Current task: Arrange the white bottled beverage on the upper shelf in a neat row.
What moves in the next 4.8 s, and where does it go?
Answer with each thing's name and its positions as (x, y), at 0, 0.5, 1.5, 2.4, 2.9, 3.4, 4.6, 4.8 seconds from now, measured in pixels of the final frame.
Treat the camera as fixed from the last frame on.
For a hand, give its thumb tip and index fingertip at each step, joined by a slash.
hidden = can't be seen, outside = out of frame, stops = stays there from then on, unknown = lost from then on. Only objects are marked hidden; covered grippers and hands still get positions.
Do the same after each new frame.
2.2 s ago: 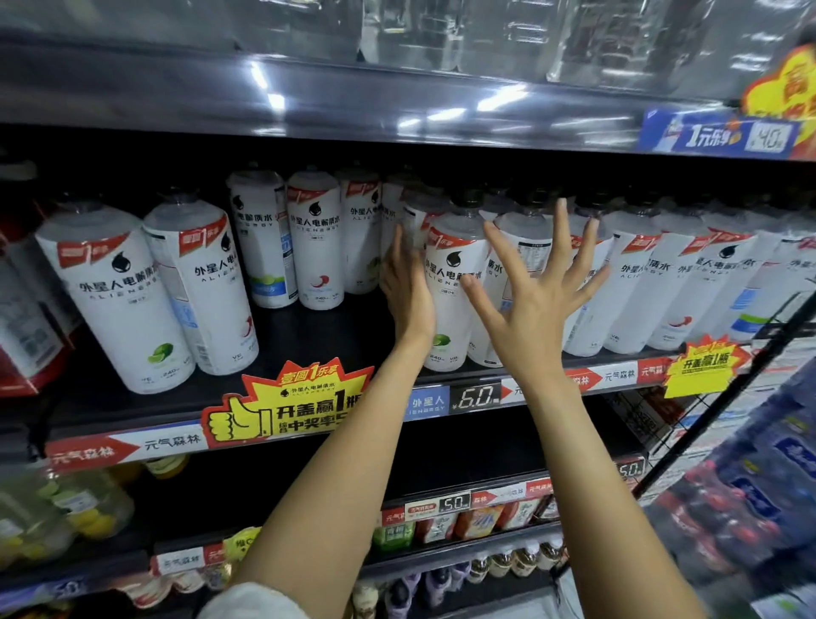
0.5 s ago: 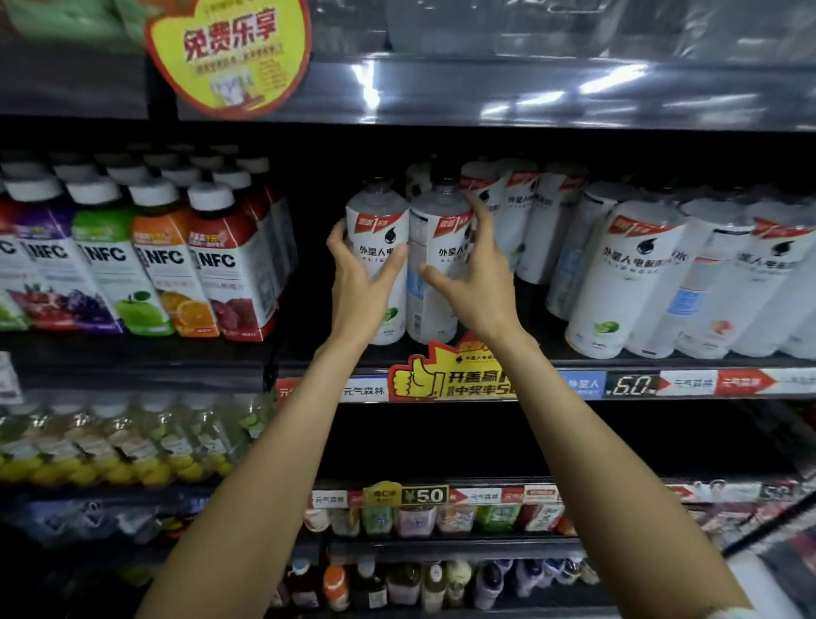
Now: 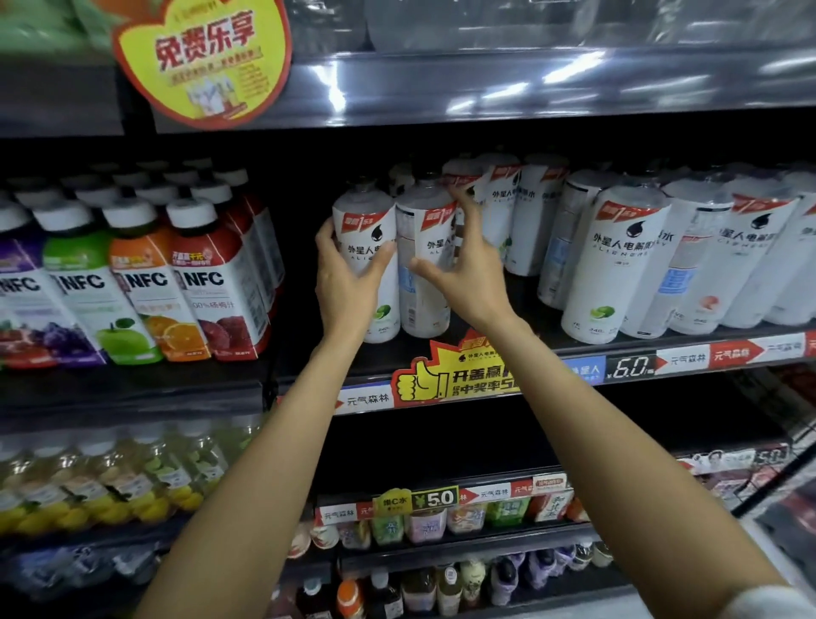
white bottle with lime label: (367, 262) (314, 251) (323, 260) stops
white bottle with lychee label: (426, 259) (372, 229) (378, 241) stops
white bottle with lychee label: (464, 191) (464, 191) (461, 231) (440, 223) (430, 210) (432, 200) stops
white bottle with lime label: (498, 207) (498, 207) (494, 218) (488, 214) (487, 215) (478, 223) (427, 223) (427, 223)
left hand: (390, 242)/(335, 217) (387, 268)/(369, 213) (467, 239)/(467, 167) (457, 241)/(455, 164) (443, 247)/(448, 170) (471, 220)/(449, 168) (543, 204)/(521, 161) (535, 216)/(498, 166)
right hand: (410, 259)/(454, 189) (383, 239)/(409, 178) (497, 197)/(519, 156) (469, 212)/(519, 180) (466, 216)/(512, 202) (462, 223)/(506, 206) (601, 246)/(599, 232) (606, 243)/(621, 219)

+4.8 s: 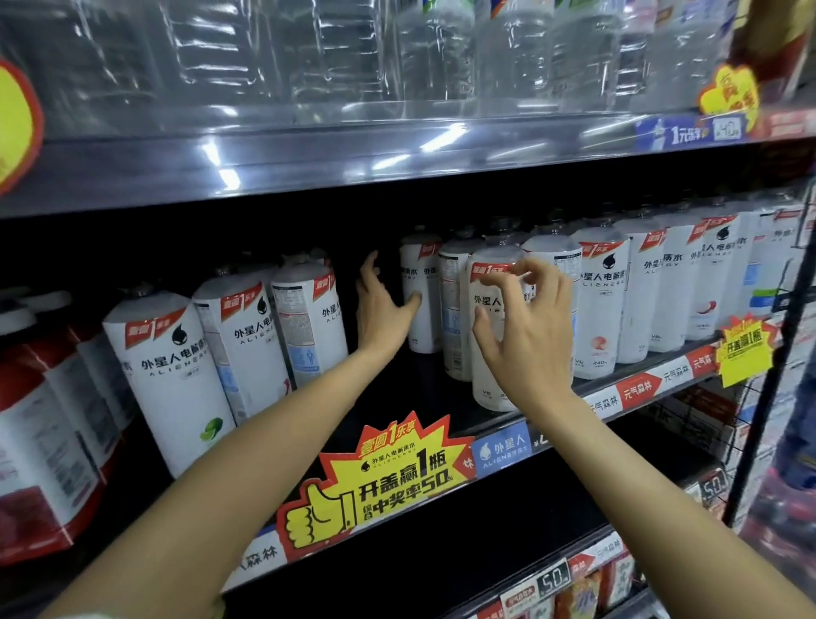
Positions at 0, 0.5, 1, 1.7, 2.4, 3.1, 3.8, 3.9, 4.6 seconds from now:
white bottle with lime label: (170, 379) (170, 379) (170, 379) (170, 379) (170, 379) (170, 379) (166, 376) (171, 379) (244, 369)
white bottle with lychee label: (242, 342) (242, 342) (242, 342) (242, 342) (242, 342) (242, 342) (239, 351) (242, 351) (303, 341)
white bottle with lime label: (310, 319) (310, 319) (310, 319) (310, 319) (346, 335) (447, 336) stops
left hand: (421, 291)/(374, 250) (457, 287)/(390, 261) (466, 303)/(404, 277) (373, 318)/(367, 284) (319, 310)/(294, 287) (417, 301)/(418, 284) (196, 353)/(91, 327) (200, 359)/(96, 330) (264, 366)/(231, 336)
right hand: (488, 303)/(493, 278) (487, 309)/(491, 285) (483, 314)/(488, 291) (423, 320)/(422, 295) (320, 319)/(363, 267) (430, 313)/(475, 270) (228, 345)/(261, 278) (211, 342)/(253, 271) (271, 325)/(313, 255)

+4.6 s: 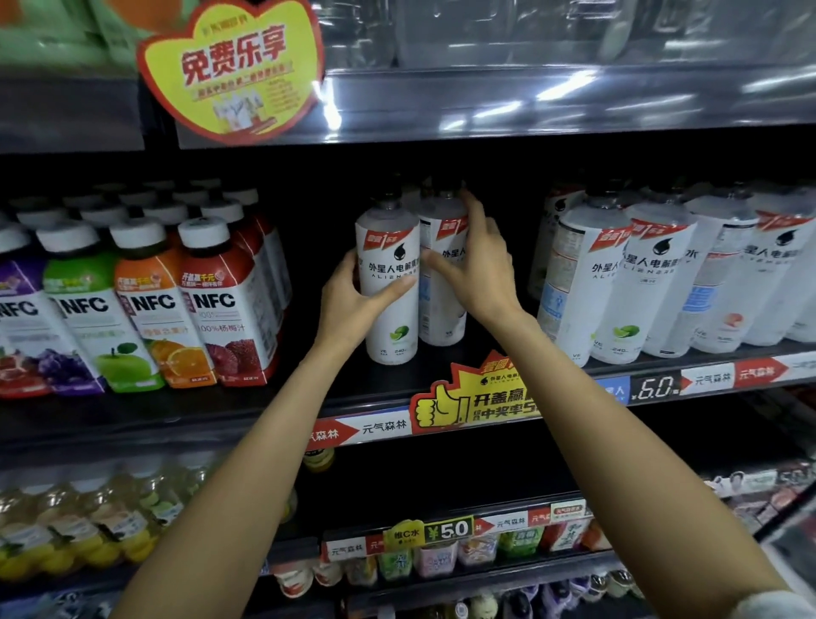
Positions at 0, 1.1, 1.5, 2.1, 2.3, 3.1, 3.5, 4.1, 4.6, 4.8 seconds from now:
white bottle with lime label: (389, 281) (491, 279) (513, 278) (519, 275) (521, 275) (527, 282) stops
white bottle with lychee label: (442, 265) (560, 211) (560, 211) (560, 211) (560, 211) hidden hidden hidden hidden hidden
white bottle with blue-green band: (444, 223) (444, 223) (444, 223) (444, 223) (444, 223) (444, 223) (375, 248) (333, 271) (332, 277) (337, 285)
white bottle with lychee label: (453, 224) (453, 224) (453, 224) (453, 224) (453, 224) (453, 224) (435, 223) (441, 232) (410, 254) (408, 278)
left hand: (408, 282)/(381, 250) (520, 288)/(497, 242) (545, 291)/(518, 241) (541, 301)/(494, 232) (538, 303)/(495, 231) (404, 247)/(361, 212) (419, 242)/(366, 197) (371, 264)/(319, 210) (368, 274)/(315, 212) (369, 279)/(320, 232)
right hand: (421, 248)/(465, 186) (593, 265)/(647, 217) (580, 269)/(632, 220) (580, 273)/(634, 220) (579, 275)/(631, 221) (478, 298)/(467, 277) (425, 277)/(427, 240) (424, 224)/(480, 191) (391, 246)/(443, 215) (387, 271)/(451, 223)

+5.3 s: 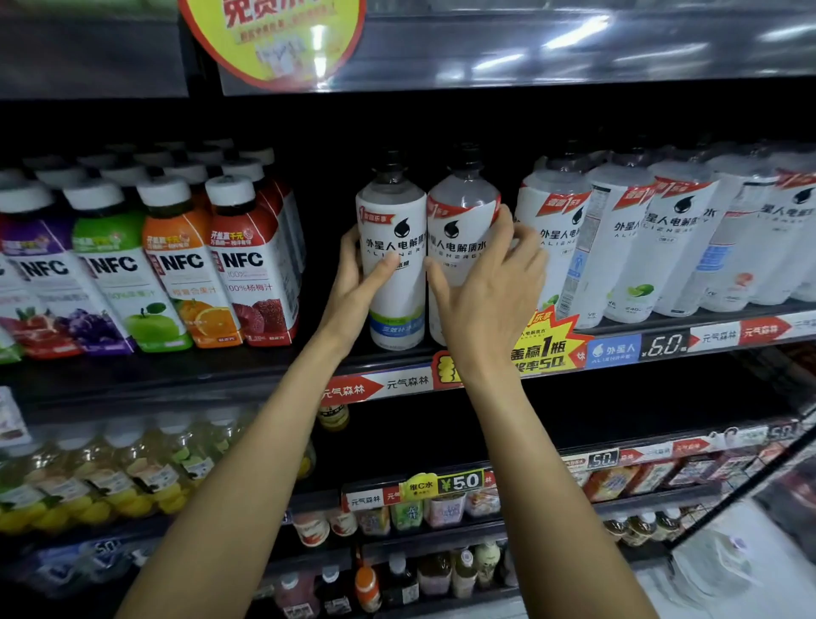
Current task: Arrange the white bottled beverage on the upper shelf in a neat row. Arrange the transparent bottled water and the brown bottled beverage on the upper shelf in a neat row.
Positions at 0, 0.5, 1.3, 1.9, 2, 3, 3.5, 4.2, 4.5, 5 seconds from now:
white bottle with blue-green band: (394, 259) (418, 258) (420, 257) (520, 255) stops
white bottle with lychee label: (460, 251) (486, 247) (491, 249) (526, 235) stops
left hand: (397, 254)/(374, 223) (421, 245)/(401, 219) (439, 263)/(388, 221) (623, 222)/(617, 188) (711, 188)/(704, 166) outside outside outside outside outside
right hand: (432, 254)/(506, 215) (452, 250)/(538, 194) (468, 260)/(524, 217) (671, 252)/(648, 240) (728, 236)/(700, 222) outside outside outside outside outside

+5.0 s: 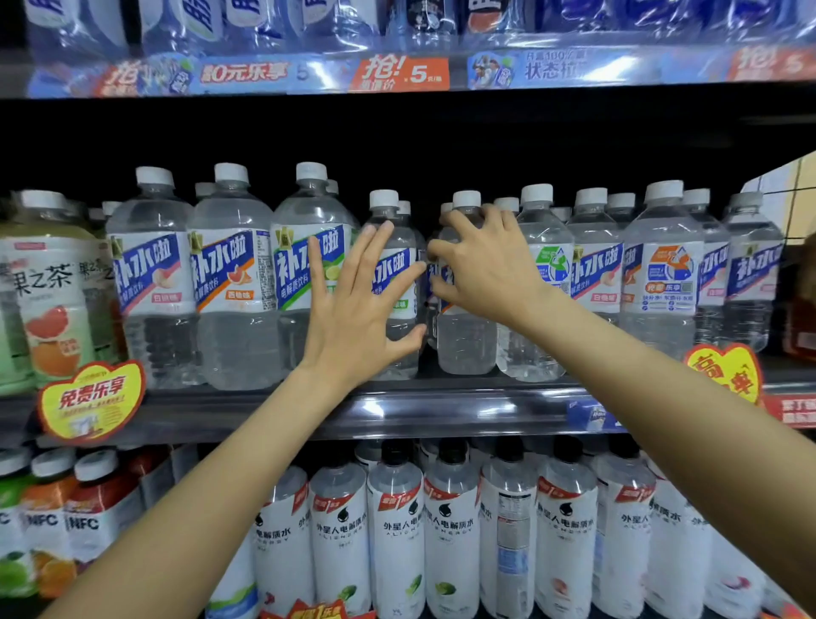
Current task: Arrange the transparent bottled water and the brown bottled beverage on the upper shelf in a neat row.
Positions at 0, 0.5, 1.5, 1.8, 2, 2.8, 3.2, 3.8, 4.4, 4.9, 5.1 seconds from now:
small clear bottle with orange and blue label: (467, 288) (474, 289) (479, 287) (479, 288) (477, 287) (450, 286) stops
small clear bottle with green and blue label: (537, 286) (537, 286) (537, 286) (537, 286) (537, 286) (537, 286) (537, 286) (550, 280) (577, 278) stops
small clear bottle with green and blue label: (506, 219) (506, 219) (506, 219) (506, 219) (506, 219) (506, 219) (506, 219) (506, 219) (531, 274) (534, 263) (534, 263)
left hand: (423, 319)/(414, 256) (421, 318)/(414, 253) (423, 320)/(405, 239) (426, 313)/(404, 238) (428, 317)/(403, 239) (486, 325)/(405, 235) (500, 328)/(454, 239) (490, 329)/(451, 240) (485, 329)/(451, 239) stops
right hand: (444, 283)/(451, 261) (444, 275)/(454, 269) (444, 301)/(455, 295) (435, 292)/(446, 242) (451, 266)/(484, 205) (444, 218)/(465, 205) (483, 304)/(481, 259) (496, 331)/(477, 287) (522, 326)/(506, 292) (472, 267)/(481, 226) (455, 294)/(481, 228)

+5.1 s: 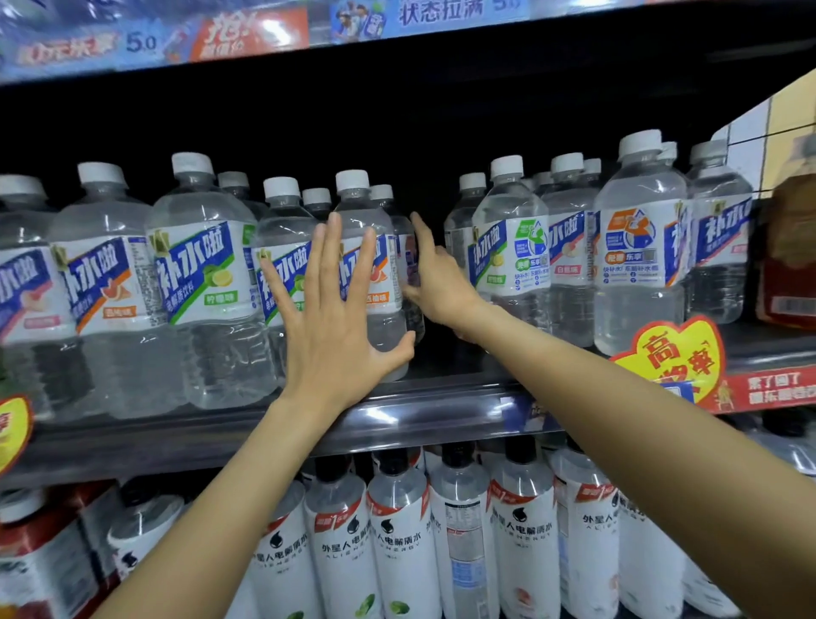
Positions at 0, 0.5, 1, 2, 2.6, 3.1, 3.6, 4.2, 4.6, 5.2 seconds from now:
small clear bottle with green and blue label: (511, 255) (511, 255) (511, 255) (515, 261) (458, 265) (441, 268) (458, 264) (441, 268) (434, 269) (433, 268)
small clear bottle with green and blue label: (465, 243) (465, 243) (465, 243) (476, 228) (485, 257) (475, 259) (474, 260) (458, 257) hidden hidden
left hand: (412, 326)/(362, 227) (415, 326)/(363, 228) (366, 291)/(364, 230) (544, 269)/(478, 187) (504, 304)/(466, 207) (489, 298)/(446, 206) (471, 265)/(442, 181) (479, 304)/(439, 209) (447, 265)/(445, 209) (452, 268)/(436, 213)
right hand: (391, 287)/(414, 211) (413, 226)/(382, 245) (402, 230)/(351, 265) (553, 263)/(549, 224) (500, 277)/(507, 215) (484, 253)/(498, 186) (477, 243)/(479, 194) (490, 205)/(463, 223) (479, 210)/(415, 245) (464, 219)/(420, 250)

